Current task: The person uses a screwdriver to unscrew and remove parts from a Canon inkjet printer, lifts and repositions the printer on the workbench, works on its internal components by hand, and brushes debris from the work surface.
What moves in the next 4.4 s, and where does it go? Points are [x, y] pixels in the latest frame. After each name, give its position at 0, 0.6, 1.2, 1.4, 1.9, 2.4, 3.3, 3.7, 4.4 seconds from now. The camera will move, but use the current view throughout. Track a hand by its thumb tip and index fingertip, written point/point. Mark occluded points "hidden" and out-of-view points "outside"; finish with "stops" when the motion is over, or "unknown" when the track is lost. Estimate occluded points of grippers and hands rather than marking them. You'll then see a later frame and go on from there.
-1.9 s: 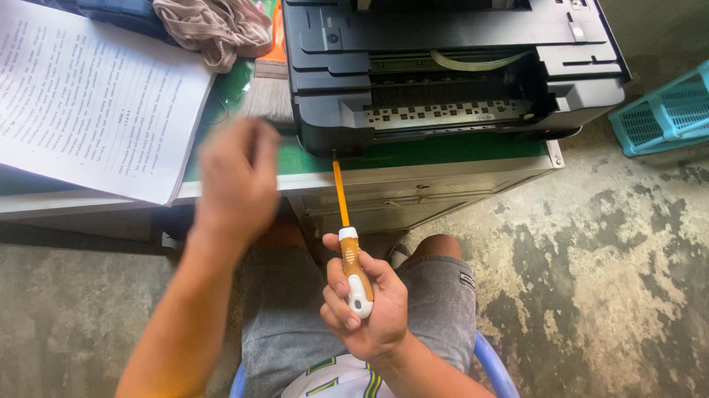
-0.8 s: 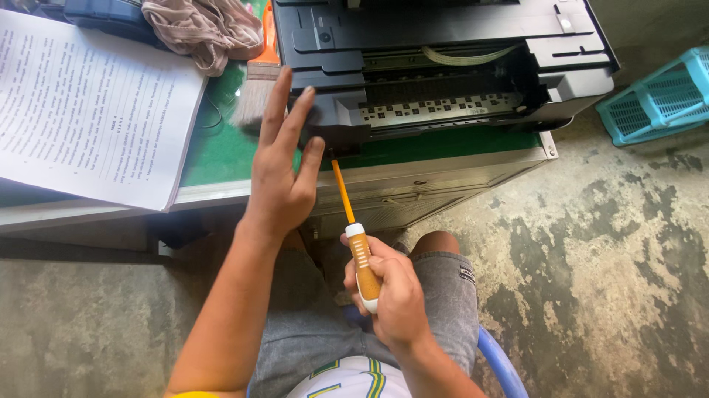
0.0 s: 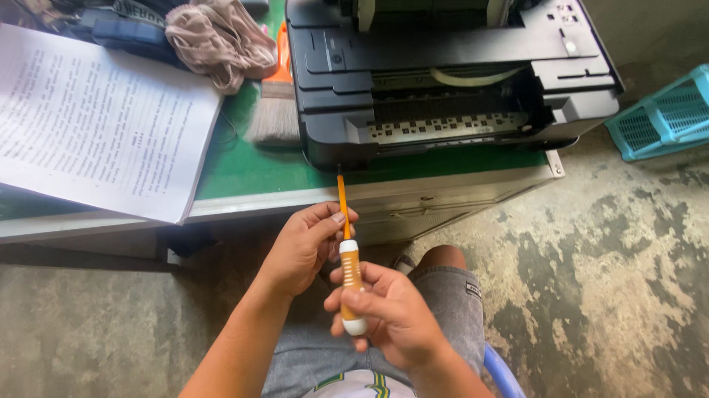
left hand: [339, 216]/[351, 219] [340, 206]/[359, 207] [338, 209]/[358, 201] [341, 209]/[358, 206] [340, 210]/[361, 203] [337, 204]/[351, 199] [330, 198]/[340, 189] [316, 182]/[338, 177] [319, 161]/[339, 167]
right hand: [348, 290]/[333, 275] [350, 285]/[329, 271] [371, 282]/[335, 264] [358, 284]/[330, 264] [355, 285]/[327, 267] [355, 278]/[330, 259] [350, 288]/[324, 268] [357, 278]/[336, 268] [371, 258]/[348, 255]

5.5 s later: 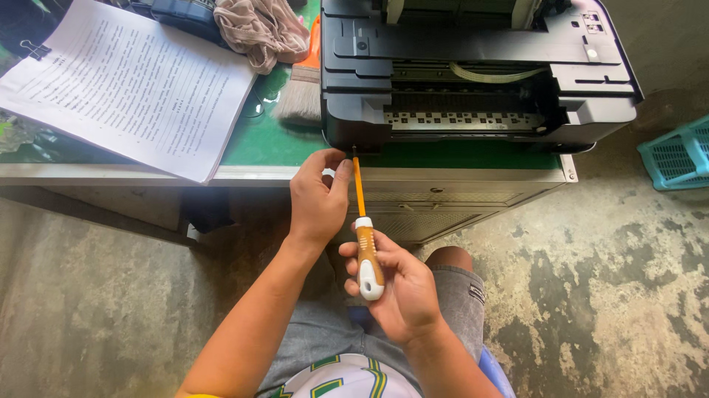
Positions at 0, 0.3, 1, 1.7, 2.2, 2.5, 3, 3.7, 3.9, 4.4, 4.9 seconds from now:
orange and white screwdriver: [363, 223] [354, 227] [355, 227] [407, 245] [433, 88] outside hidden outside outside outside outside
left hand: [348, 160]/[344, 155] [360, 148]/[349, 154] [356, 145]/[351, 154] [339, 144]/[343, 162] [376, 98]/[372, 113] outside unknown
right hand: [379, 250]/[358, 228] [351, 264]/[352, 226] [367, 256]/[351, 220] [378, 255]/[382, 255] [389, 99]/[386, 87] outside unknown

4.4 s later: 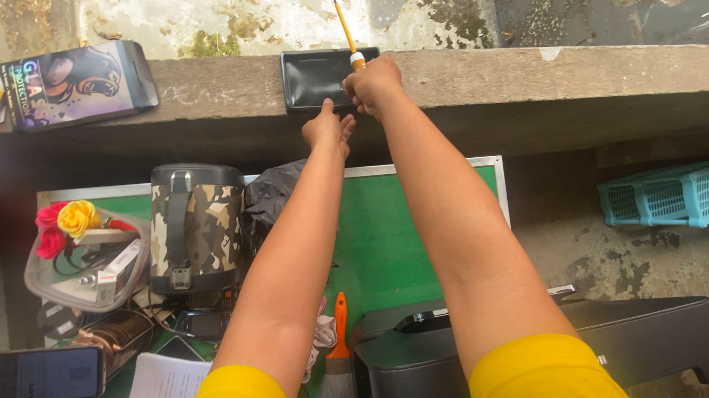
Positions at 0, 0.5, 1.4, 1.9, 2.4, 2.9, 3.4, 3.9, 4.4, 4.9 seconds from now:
orange and white screwdriver: [357, 59] [376, 56] [310, 244] outside [283, 342] [302, 371] outside outside outside [508, 395]
shallow black plastic tray: [325, 80] [339, 85] [281, 213] outside [216, 348] [228, 325] [228, 325] hidden hidden hidden
small silver screw: hidden [343, 102] [286, 174] [257, 288] [241, 352] [241, 355] [241, 355] hidden hidden hidden
left hand: [330, 96]/[336, 111] [323, 109]/[321, 115] [244, 165]/[254, 170] [210, 373]/[219, 366] [227, 349]/[232, 352] [260, 388]/[264, 383] outside [501, 394]/[507, 377] [507, 372]/[511, 362] [507, 371]/[509, 361]
right hand: [344, 84]/[352, 85] [367, 80]/[372, 84] [324, 123]/[340, 128] outside [277, 357]/[287, 350] [292, 392]/[293, 376] outside outside outside outside/[509, 394]

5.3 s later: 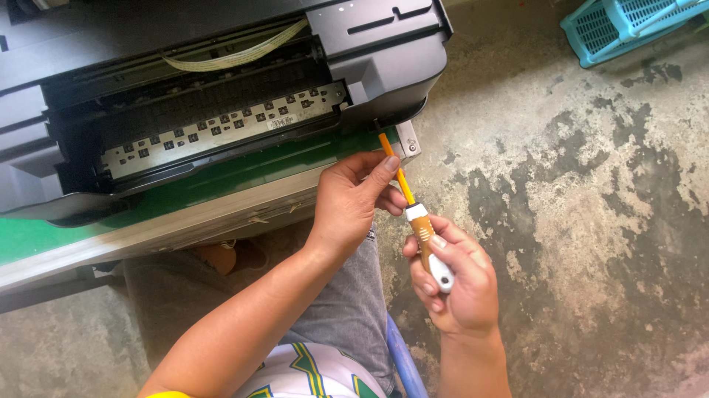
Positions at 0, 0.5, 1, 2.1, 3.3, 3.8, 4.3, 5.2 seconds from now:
orange and white screwdriver: [415, 211] [411, 214] [411, 214] [417, 206] [427, 207] [427, 206] [429, 209] [435, 211]
left hand: [392, 159]/[400, 162] [393, 157]/[400, 164] [395, 160]/[408, 167] [433, 208]/[435, 186] [418, 182]/[424, 169] [363, 138]/[390, 133] [368, 133]/[393, 132] [379, 131]/[396, 133]
right hand: [440, 237]/[418, 216] [437, 241]/[413, 219] [418, 242]/[422, 204] [419, 243]/[433, 220] [440, 242]/[461, 218] [437, 235]/[450, 212] [438, 239]/[451, 214] [441, 246]/[451, 221]

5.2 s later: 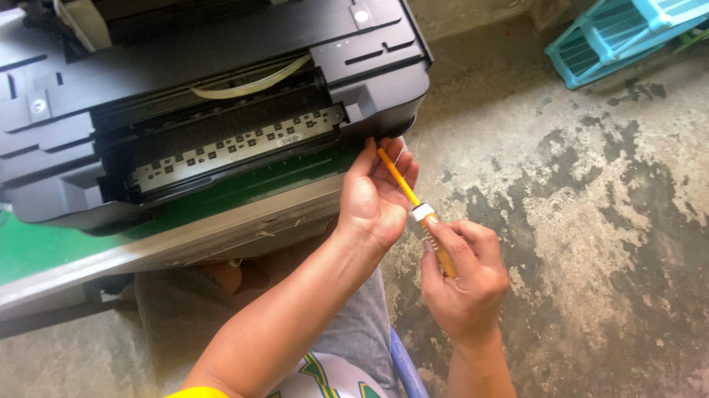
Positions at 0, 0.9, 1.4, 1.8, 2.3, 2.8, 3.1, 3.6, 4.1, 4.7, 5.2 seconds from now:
orange and white screwdriver: [422, 211] [415, 235] [280, 245] [35, 247] outside [118, 285] [361, 228] [370, 196] [308, 188] stops
small silver screw: hidden [357, 155] hidden hidden hidden outside stops
left hand: [370, 144]/[385, 146] [353, 159]/[365, 155] [167, 224]/[173, 225] outside outside [10, 256]/outside outside [96, 186]/[75, 195] [160, 187]/[143, 199] [159, 183]/[138, 210] [138, 183]/[122, 212]
right hand: [430, 244]/[436, 219] [422, 269]/[432, 242] [280, 283]/[270, 254] [28, 287]/[40, 266] outside [99, 306]/[97, 291] [318, 236]/[333, 235] [332, 201]/[344, 206] [284, 189]/[299, 197] stops

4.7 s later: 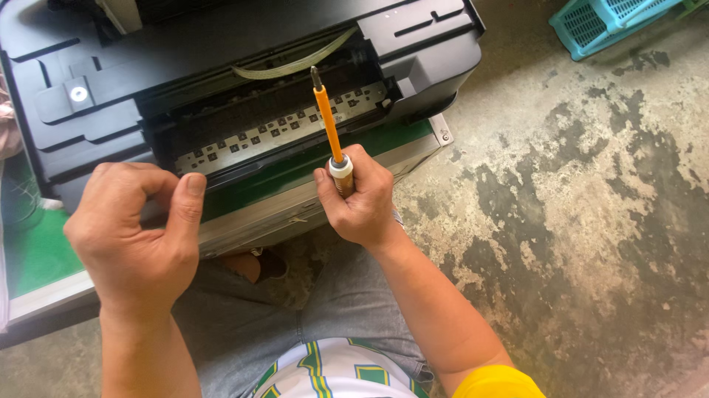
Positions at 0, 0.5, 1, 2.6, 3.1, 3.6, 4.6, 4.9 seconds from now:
orange and white screwdriver: [340, 165] [341, 166] [347, 165] outside [365, 52] [350, 155] [316, 94] [327, 83]
Canon printer front cover: hidden hidden hidden outside outside [288, 96] [256, 117] [256, 117]
left hand: [197, 171]/[179, 199] [178, 172]/[165, 202] [134, 170]/[124, 143] outside [237, 98]/[205, 27] [295, 215]/[280, 175] outside outside
right hand: [319, 169]/[335, 175] [318, 169]/[332, 176] [319, 167]/[335, 178] outside [300, 76]/[320, 53] [316, 176]/[319, 166] [279, 125]/[280, 119] [291, 124]/[288, 107]

